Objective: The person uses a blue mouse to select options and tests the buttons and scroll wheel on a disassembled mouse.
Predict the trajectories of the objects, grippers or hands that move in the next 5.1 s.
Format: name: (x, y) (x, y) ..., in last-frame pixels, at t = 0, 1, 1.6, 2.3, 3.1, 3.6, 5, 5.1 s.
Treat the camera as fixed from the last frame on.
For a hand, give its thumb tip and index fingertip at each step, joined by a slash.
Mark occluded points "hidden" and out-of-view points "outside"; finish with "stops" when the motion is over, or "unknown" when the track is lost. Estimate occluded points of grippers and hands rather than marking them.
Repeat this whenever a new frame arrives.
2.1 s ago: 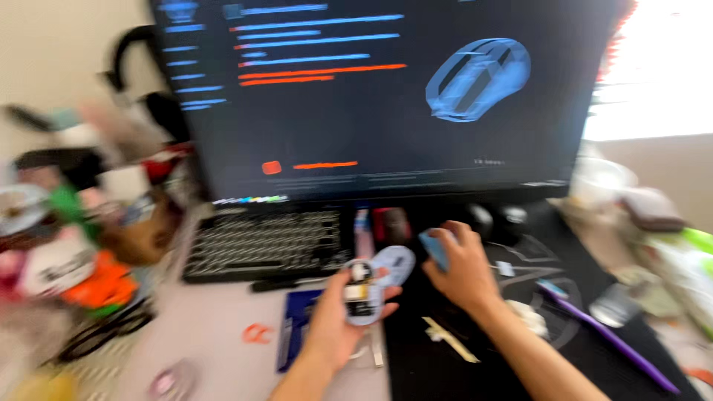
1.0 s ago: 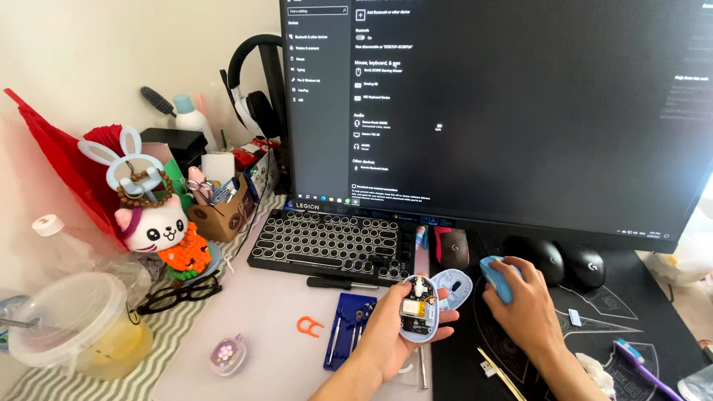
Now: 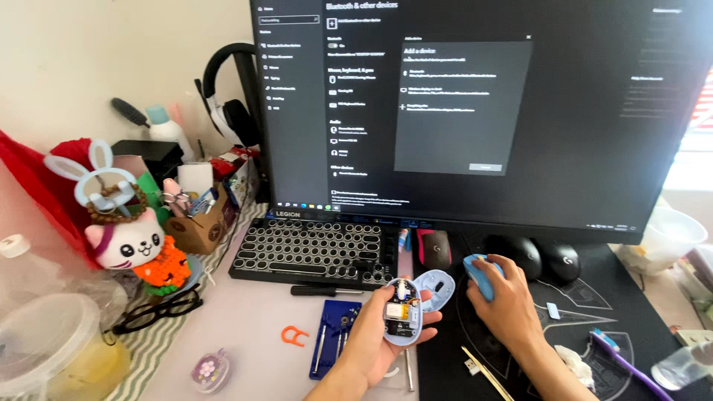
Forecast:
opened lavender mouse with exposed circuit board: (402, 312) (404, 311) (404, 313) (406, 313) (409, 307) (411, 300) stops
left hand: (391, 288)/(412, 281) (394, 287)/(412, 280) (395, 288)/(413, 281) (396, 288)/(415, 278) (384, 285)/(423, 280) (380, 282)/(419, 274) stops

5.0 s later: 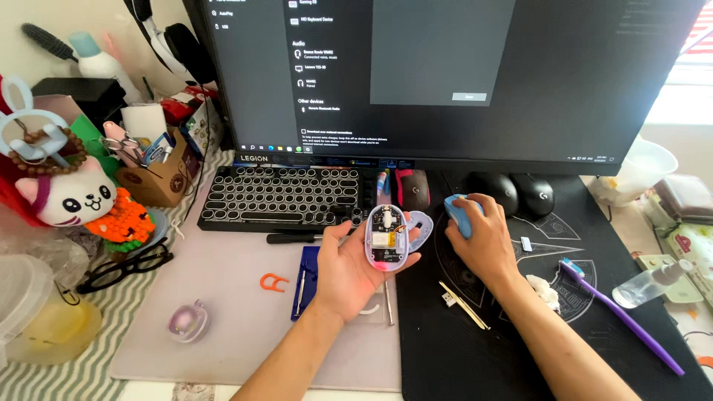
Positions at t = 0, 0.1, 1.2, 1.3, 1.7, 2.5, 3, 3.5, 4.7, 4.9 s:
opened lavender mouse with exposed circuit board: (387, 238) (387, 238) (404, 237) (405, 237) (406, 236) (380, 246) (387, 250) (388, 250) (393, 259) (392, 256)
left hand: (350, 222)/(392, 210) (350, 222)/(392, 210) (396, 241)/(405, 229) (396, 241)/(406, 229) (396, 238)/(405, 227) (357, 215)/(394, 215) (370, 226)/(404, 225) (373, 228)/(400, 223) stops

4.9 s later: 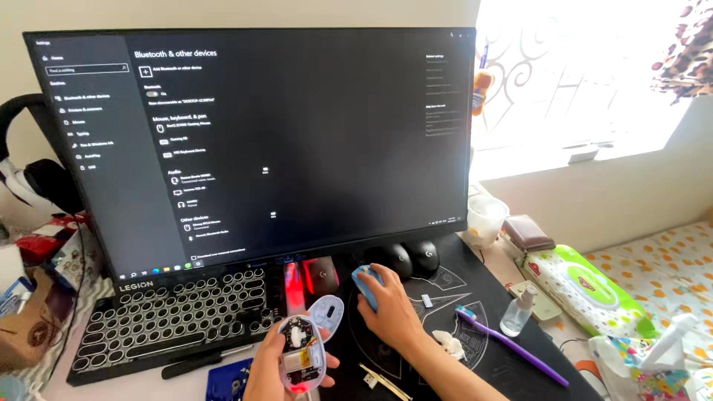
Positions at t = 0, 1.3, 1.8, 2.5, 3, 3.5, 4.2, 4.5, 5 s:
opened lavender mouse with exposed circuit board: (301, 354) (302, 354) (339, 333) (337, 344) (336, 342) (335, 341) (333, 342) (338, 345) (339, 347)
left hand: (281, 330)/(310, 318) (282, 334)/(308, 319) (325, 319)/(343, 301) (322, 332)/(340, 309) (321, 326)/(338, 308) (318, 324)/(340, 307) (318, 325)/(341, 305) (323, 321)/(346, 307) (325, 325)/(349, 311)
right hand: (361, 297)/(358, 275) (345, 304)/(338, 299) (355, 309)/(349, 314) (352, 318)/(345, 324) (346, 325)/(340, 319) (337, 336)/(333, 321) (352, 318)/(337, 322) (352, 321)/(345, 327) (353, 322)/(345, 330)

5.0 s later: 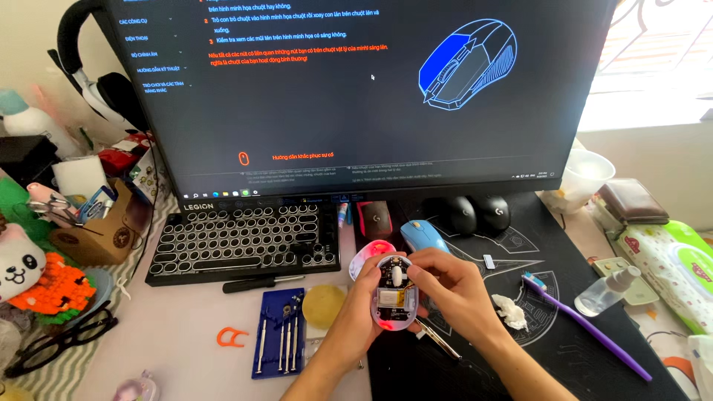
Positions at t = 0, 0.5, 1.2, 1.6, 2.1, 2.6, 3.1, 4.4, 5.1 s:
opened lavender mouse with exposed circuit board: (393, 293) (395, 294) (388, 288) (387, 286) (386, 286) (379, 290) (380, 286) (391, 291) (390, 291)
left hand: (381, 269)/(406, 258) (381, 269)/(406, 256) (375, 266)/(397, 248) (373, 265)/(393, 244) (373, 259)/(395, 246) (377, 258)/(397, 255) (380, 266)/(393, 254) (382, 267)/(404, 252) (389, 271)/(404, 258)

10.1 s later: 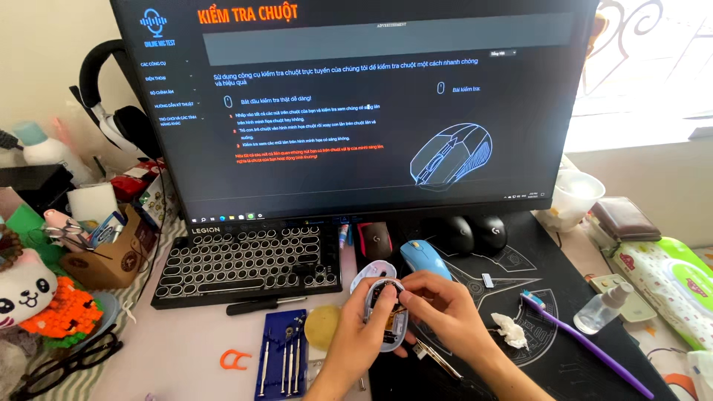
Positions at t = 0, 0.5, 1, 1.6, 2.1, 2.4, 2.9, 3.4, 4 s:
left hand: (394, 288)/(402, 288) (380, 290)/(403, 278) (380, 292)/(402, 277) (392, 290)/(405, 282) (396, 292)/(404, 282) stops

